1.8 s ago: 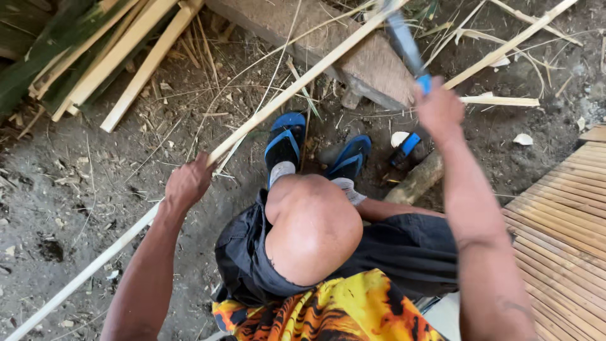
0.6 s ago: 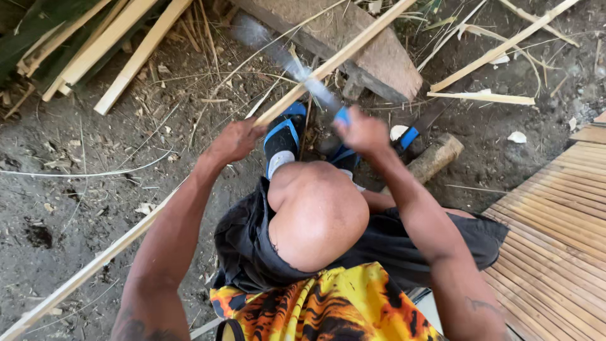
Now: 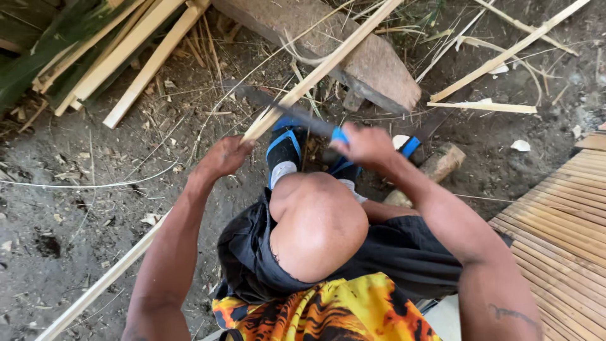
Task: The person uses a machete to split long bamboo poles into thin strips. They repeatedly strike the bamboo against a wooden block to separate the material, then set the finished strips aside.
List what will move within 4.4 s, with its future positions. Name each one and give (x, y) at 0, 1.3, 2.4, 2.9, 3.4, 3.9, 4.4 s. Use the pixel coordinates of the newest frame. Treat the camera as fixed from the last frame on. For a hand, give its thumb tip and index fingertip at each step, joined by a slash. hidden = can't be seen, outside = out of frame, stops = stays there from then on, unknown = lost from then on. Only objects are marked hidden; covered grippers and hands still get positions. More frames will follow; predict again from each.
machete with blue handle: (289, 112) (332, 70) (327, 84) (484, 32) (324, 74) (347, 100) (475, 54)
long green-backed bamboo strip: (241, 144) (256, 142) (263, 126) (243, 144) (269, 143) (266, 147) (235, 160)
left hand: (250, 143)/(243, 155) (255, 142)/(249, 145) (297, 105)/(294, 94) (241, 147)/(237, 146) (283, 129)/(278, 146) (273, 137)/(268, 157) (227, 162)/(220, 183)
right hand: (345, 139)/(359, 130) (358, 121)/(376, 117) (380, 107)/(398, 102) (468, 66)/(482, 75) (351, 121)/(367, 119) (370, 123)/(387, 117) (461, 77)/(468, 83)

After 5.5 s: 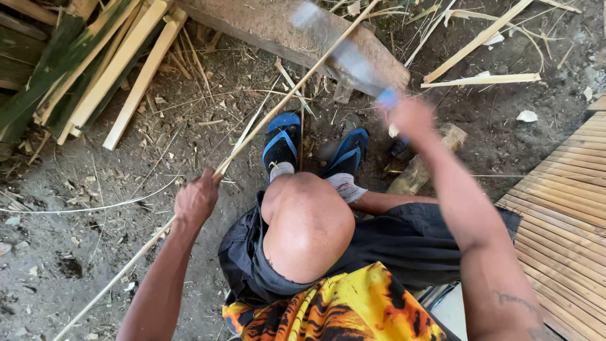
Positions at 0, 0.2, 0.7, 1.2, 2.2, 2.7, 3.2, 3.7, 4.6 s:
machete with blue handle: (348, 59) (392, 31) (392, 42) (312, 67) (450, 33) (339, 48) (382, 40) (296, 83) (333, 54)
long green-backed bamboo strip: (220, 172) (227, 167) (219, 169) (223, 172) (221, 168) (224, 161) (226, 165) (222, 182) (144, 262)
left hand: (223, 174)/(213, 180) (226, 172)/(218, 171) (239, 163)/(227, 150) (252, 139)/(250, 138) (208, 177)/(210, 173) (227, 163)/(225, 161) (221, 174)/(220, 175) (247, 165)/(246, 168) (272, 121)/(262, 104)
right hand: (373, 111)/(392, 105) (416, 68)/(434, 70) (399, 85)/(414, 82) (339, 112)/(356, 109) (429, 67)/(444, 77) (364, 99)/(382, 92) (397, 79)/(413, 81) (338, 129)/(354, 123) (349, 111)/(365, 107)

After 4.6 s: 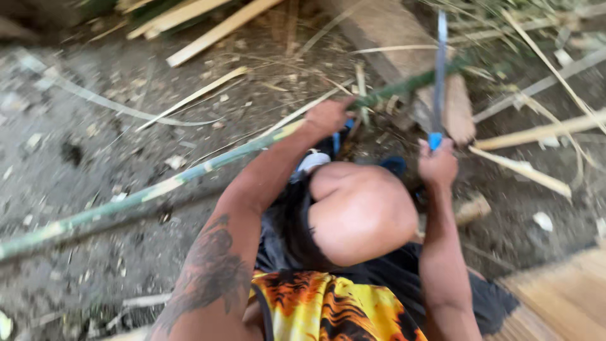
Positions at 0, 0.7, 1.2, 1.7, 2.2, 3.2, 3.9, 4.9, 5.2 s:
machete with blue handle: (439, 85) (355, 88) (404, 83) (383, 11) (424, 3) (479, 73) (477, 114) (430, 69) (431, 66)
long green-backed bamboo strip: (180, 180) (32, 210) (196, 145) stops
long pale bamboo slat: hidden hidden hidden hidden hidden (371, 56) (452, 58) (424, 81) (417, 77)
left hand: (353, 115)/(351, 96) (237, 137)/(241, 127) (237, 101)/(231, 78) outside outside (303, 92)/(290, 109) (354, 117)/(345, 103) (349, 125)/(337, 112) (336, 127)/(326, 110)
right hand: (425, 142)/(441, 146) (366, 143)/(369, 149) (383, 130)/(389, 129) (372, 64)/(379, 65) (400, 66)/(400, 66) (435, 116)/(428, 121) (450, 148)/(461, 145) (430, 123)/(445, 125) (436, 118)/(453, 120)

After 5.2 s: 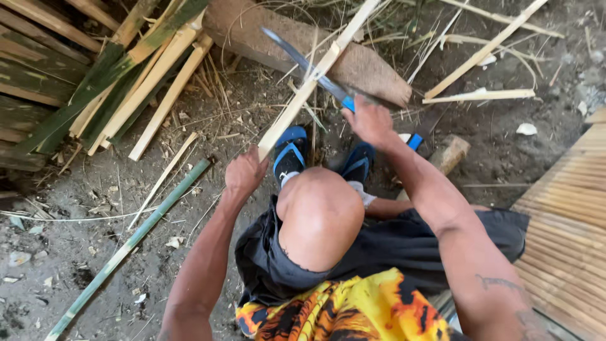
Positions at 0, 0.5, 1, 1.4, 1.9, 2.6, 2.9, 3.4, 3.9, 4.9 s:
machete with blue handle: (312, 72) (282, 88) (297, 81) (273, 90) (281, 80) (267, 117) (300, 65) (264, 110) (333, 55) (297, 97)
long pale bamboo slat: (308, 85) (296, 90) (279, 95) (279, 102) (268, 120) (255, 150) (244, 168) (234, 163) (225, 177) (213, 182)
thin curved bamboo shaving with forked end: hidden hidden hidden hidden hidden hidden (251, 135) (251, 114) (245, 130) (220, 150)
left hand: (265, 161)/(249, 151) (259, 163)/(243, 159) (238, 182)/(224, 178) (260, 148)/(243, 147) (258, 157)/(241, 157) (246, 164)/(236, 172) (225, 183)/(217, 181) (222, 181)/(205, 180) (263, 155)/(246, 137) (220, 185)/(206, 178)
right hand: (342, 111)/(358, 104) (322, 128)/(337, 123) (332, 115)/(345, 112) (311, 129)/(326, 122) (310, 122)/(325, 118) (308, 137)/(321, 126) (327, 110)/(342, 107) (321, 130)/(336, 122) (353, 92)/(368, 88) (319, 121)/(332, 124)

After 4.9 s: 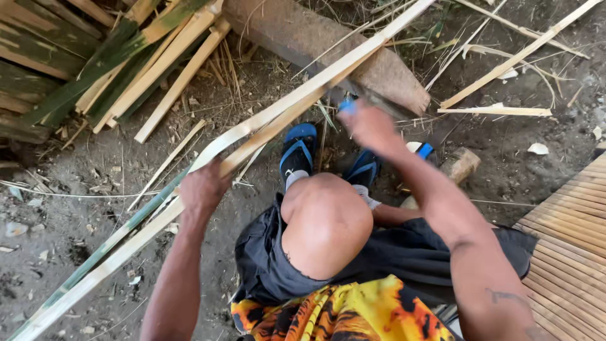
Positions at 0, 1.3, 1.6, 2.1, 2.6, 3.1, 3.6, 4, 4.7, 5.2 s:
machete with blue handle: (322, 87) (391, 66) (295, 104) (362, 50) (308, 78) (380, 45) (309, 109) (311, 78) (381, 88) (362, 103)
long pale bamboo slat: (227, 166) (241, 156) (238, 173) (216, 182) (216, 178) (206, 180) (210, 190) (183, 219) (187, 232) (187, 232)
thin curved bamboo shaving with forked end: (237, 134) (232, 135) (220, 143) (172, 178) (146, 185) (121, 183) (116, 198) (89, 206) (98, 206) (70, 132)
short flat pale bamboo offcut: hidden hidden hidden hidden (334, 76) (308, 83) (318, 98) (288, 119) (246, 112) (246, 112)
left hand: (234, 170)/(220, 161) (314, 119)/(299, 105) (294, 136)/(280, 134) (212, 192)/(197, 181) (213, 183)/(200, 177) (240, 177)/(224, 154) (272, 151)/(259, 153) (230, 185)/(227, 186) (187, 215)/(182, 199) (158, 152)/(141, 142)
right hand: (342, 115)/(354, 120) (396, 110)/(411, 112) (341, 137)/(357, 132) (379, 90)/(396, 89) (346, 123)/(350, 125) (396, 87)/(409, 89) (342, 141)/(359, 131) (359, 118)/(376, 112) (383, 115)/(383, 130) (382, 116)/(378, 130)

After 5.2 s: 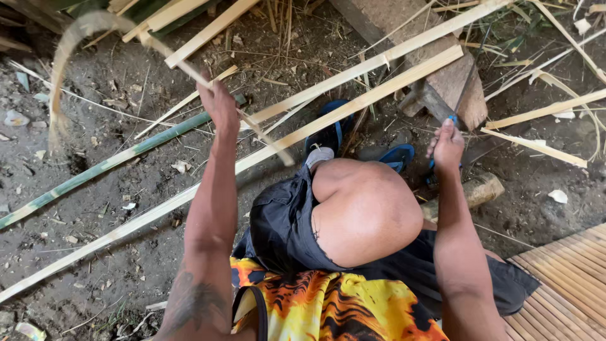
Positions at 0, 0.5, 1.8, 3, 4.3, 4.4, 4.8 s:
machete with blue handle: (434, 100) (434, 101) (477, 117) (477, 89) (480, 88) (478, 92) (468, 96)
thin curved bamboo shaving with forked end: (142, 36) (378, 37) hidden hidden hidden hidden hidden
short flat pale bamboo offcut: (374, 63) (377, 87) (378, 37) (336, 87) (570, 115) stops
left hand: (217, 85)/(203, 70) (317, 122)/(307, 113) (439, 27)/outside (369, 103)/(367, 89) (376, 256)/(381, 241) (388, 257)/(389, 246) (382, 86)/(375, 86)
right hand: (450, 121)/(439, 133) (444, 122)/(430, 133) (449, 139)/(450, 140) (448, 138)/(448, 141) (440, 138)/(436, 146) (439, 139)/(435, 147) (436, 148)/(433, 152)

